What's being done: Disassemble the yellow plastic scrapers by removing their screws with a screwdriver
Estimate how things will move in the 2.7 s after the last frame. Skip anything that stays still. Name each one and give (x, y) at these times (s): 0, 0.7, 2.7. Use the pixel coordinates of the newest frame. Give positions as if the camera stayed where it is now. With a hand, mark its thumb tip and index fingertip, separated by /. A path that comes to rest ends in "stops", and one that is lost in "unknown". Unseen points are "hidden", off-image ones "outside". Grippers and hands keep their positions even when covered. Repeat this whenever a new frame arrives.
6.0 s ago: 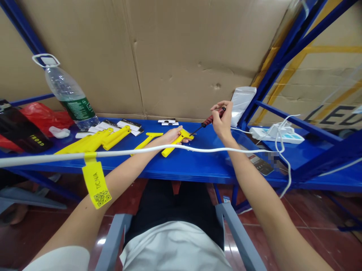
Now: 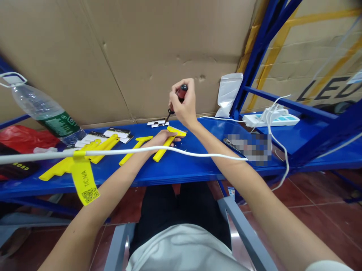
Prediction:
red and black screwdriver: (166, 126) (183, 107) hidden

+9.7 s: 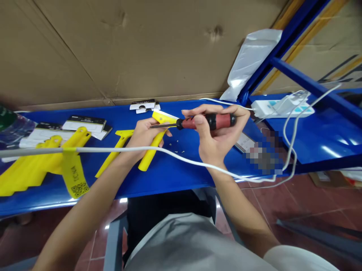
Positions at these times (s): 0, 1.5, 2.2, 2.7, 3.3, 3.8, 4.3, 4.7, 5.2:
red and black screwdriver: (195, 123) (234, 135) (205, 136) (197, 138) (181, 118) (190, 114) stops
yellow plastic scraper: (156, 140) (151, 153) (153, 154) (152, 153) (152, 152) (150, 151) (150, 150) stops
left hand: (172, 125)/(169, 125) (173, 139)/(172, 140) (173, 139)/(175, 140) (171, 137)/(171, 141) (170, 138)/(167, 140) (170, 135)/(171, 137) (168, 133)/(171, 136) (168, 133)/(171, 133) (167, 132)/(172, 128)
right hand: (194, 115)/(222, 116) (230, 117)/(266, 118) (191, 128)/(226, 122) (186, 135)/(206, 122) (169, 104)/(173, 96) (177, 100)/(187, 80) unknown

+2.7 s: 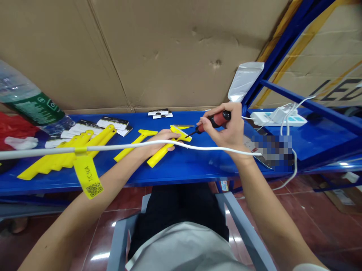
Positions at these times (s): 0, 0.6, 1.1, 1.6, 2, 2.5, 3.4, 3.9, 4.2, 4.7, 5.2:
red and black screwdriver: (208, 124) (195, 113) (201, 113) (201, 113) (200, 112) (202, 112) (196, 112) (200, 112) (197, 114) (200, 113) (202, 112)
left hand: (184, 135)/(183, 138) (182, 136)/(180, 137) (182, 134)/(183, 135) (181, 133)/(183, 135) (180, 132)/(183, 134) (179, 131)/(183, 130) (180, 131)/(183, 130) (179, 131)/(184, 131) (178, 130)/(182, 131) (178, 130)/(182, 131) (182, 132)/(183, 134)
right hand: (200, 121)/(214, 112) (187, 102)/(190, 97) (192, 101)/(200, 88) unknown

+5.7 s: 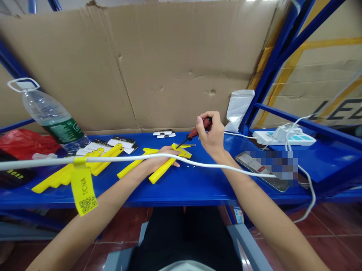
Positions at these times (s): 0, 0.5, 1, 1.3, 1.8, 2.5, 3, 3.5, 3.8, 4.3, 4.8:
red and black screwdriver: (196, 131) (195, 131) (190, 124) (190, 125) (192, 127) (192, 128) (191, 129) (189, 131) (185, 128) stops
right hand: (199, 117)/(202, 119) (196, 119)/(199, 121) (186, 114)/(190, 115) (189, 114)/(192, 116) (190, 115)/(194, 118) (191, 116)/(195, 118) (190, 118)/(193, 119) (188, 120)/(190, 122) (178, 119)/(183, 121) (178, 121)/(183, 116) (181, 122)/(183, 117)

